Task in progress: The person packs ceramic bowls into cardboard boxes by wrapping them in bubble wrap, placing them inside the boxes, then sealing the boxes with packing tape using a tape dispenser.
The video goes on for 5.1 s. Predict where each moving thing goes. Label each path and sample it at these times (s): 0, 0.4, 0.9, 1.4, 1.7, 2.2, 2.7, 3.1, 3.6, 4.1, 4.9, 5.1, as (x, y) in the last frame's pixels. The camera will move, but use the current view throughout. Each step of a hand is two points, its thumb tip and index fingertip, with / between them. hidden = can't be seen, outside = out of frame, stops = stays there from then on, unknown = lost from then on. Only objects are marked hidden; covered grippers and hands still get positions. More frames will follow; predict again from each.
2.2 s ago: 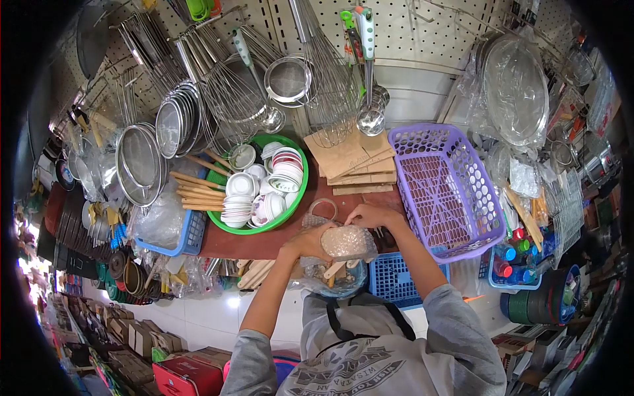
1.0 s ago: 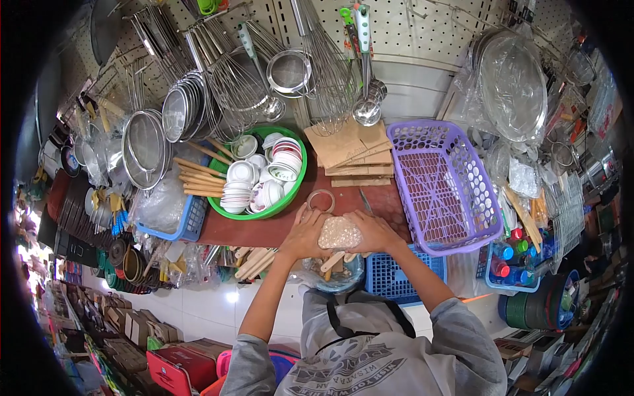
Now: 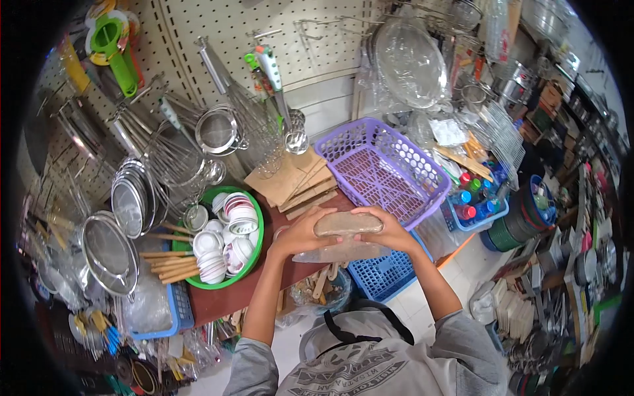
bubble-wrapped cardboard box: (348, 226) (376, 220) (385, 165) (377, 150) (373, 153) (373, 151) (372, 154) (377, 149) stops
folding brown cardboard box: (280, 177) (280, 177) (280, 177) (280, 177) (280, 177) (280, 177) (280, 177) (280, 177) (280, 177) (280, 177) (290, 188) (295, 191)
left hand: (340, 243)/(336, 212) (368, 208)/(369, 194) (381, 150)/(366, 131) (377, 151)/(364, 139) (380, 154)/(363, 143) (377, 154)/(360, 142) (378, 160)/(361, 143) (378, 156)/(363, 142) (340, 175)/(340, 174) (282, 212)/(275, 195) (278, 219)/(278, 202) (277, 224)/(280, 201)
right hand: (357, 239)/(354, 213) (389, 213)/(387, 203) (397, 155)/(396, 161) (387, 139)/(384, 148) (383, 145)/(384, 154) (388, 144)/(383, 152) (388, 148)/(386, 160) (390, 157)/(398, 168) (350, 169)/(349, 163) (299, 198)/(288, 184) (299, 207)/(293, 204) (302, 213)/(295, 206)

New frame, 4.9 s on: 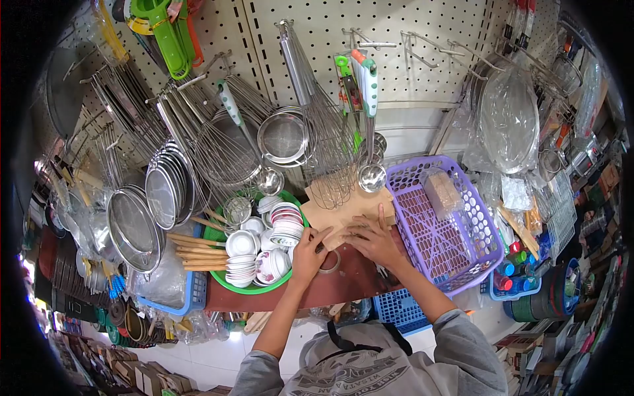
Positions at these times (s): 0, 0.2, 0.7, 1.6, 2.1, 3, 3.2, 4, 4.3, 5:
folding brown cardboard box: (347, 212) (351, 218) (345, 234) (329, 274) (328, 299) (336, 305) (335, 305) (345, 293) (348, 284) (367, 282)
left hand: (326, 247)/(331, 231) (322, 252)/(333, 232) (310, 251)/(313, 242) (321, 313)/(305, 278) (305, 345)/(306, 295) (306, 344)/(316, 307) (312, 340)/(318, 305) (323, 300)/(309, 273) (329, 310)/(316, 271) (354, 300)/(351, 267)
right hand: (351, 242)/(346, 238) (353, 251)/(348, 243) (386, 234)/(387, 220) (354, 282)/(355, 263) (357, 287)/(334, 290) (365, 295)/(350, 281) (359, 302)/(352, 278) (354, 310)/(363, 269) (359, 308)/(362, 263) (375, 286)/(377, 258)

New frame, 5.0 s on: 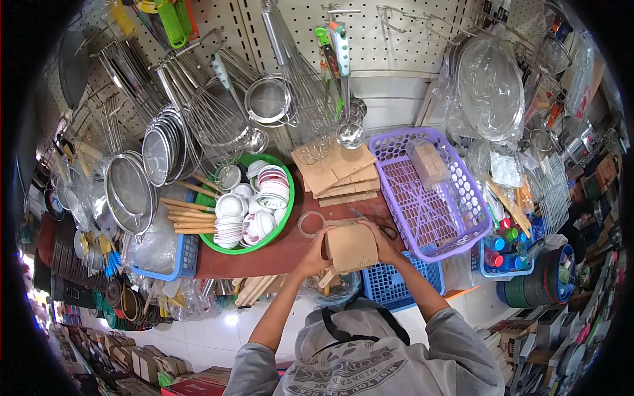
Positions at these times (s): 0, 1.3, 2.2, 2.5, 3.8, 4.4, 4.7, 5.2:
folding brown cardboard box: (352, 247) (324, 232) (321, 228) stops
roll of clear tape: (312, 224) (296, 237) (289, 251) (283, 241) (268, 234) (265, 245) (267, 241) (262, 239)
left hand: (338, 263)/(334, 227) (301, 250)/(293, 245) (280, 252)/(284, 244) (274, 240)/(279, 231) (268, 239)/(266, 223) (250, 235)/(270, 226) (256, 236)/(271, 227) (244, 233)/(265, 225)
right hand: (359, 250)/(360, 221) (341, 237)/(335, 209) (298, 257)/(302, 258) (288, 248)/(295, 251) (271, 248)/(270, 255) (266, 255)/(271, 263) (269, 251)/(274, 260) (266, 250)/(268, 256)

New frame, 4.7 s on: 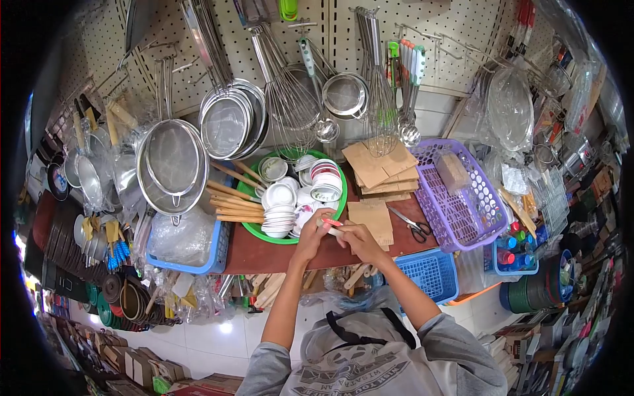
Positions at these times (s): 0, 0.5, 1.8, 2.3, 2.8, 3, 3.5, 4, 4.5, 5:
left hand: (326, 221)/(335, 214) (314, 217)/(330, 212) (319, 218)/(330, 211) (320, 219)/(331, 211) (324, 221)/(330, 207) (327, 221)/(329, 206) (322, 221)/(331, 207) (312, 216)/(327, 207) stops

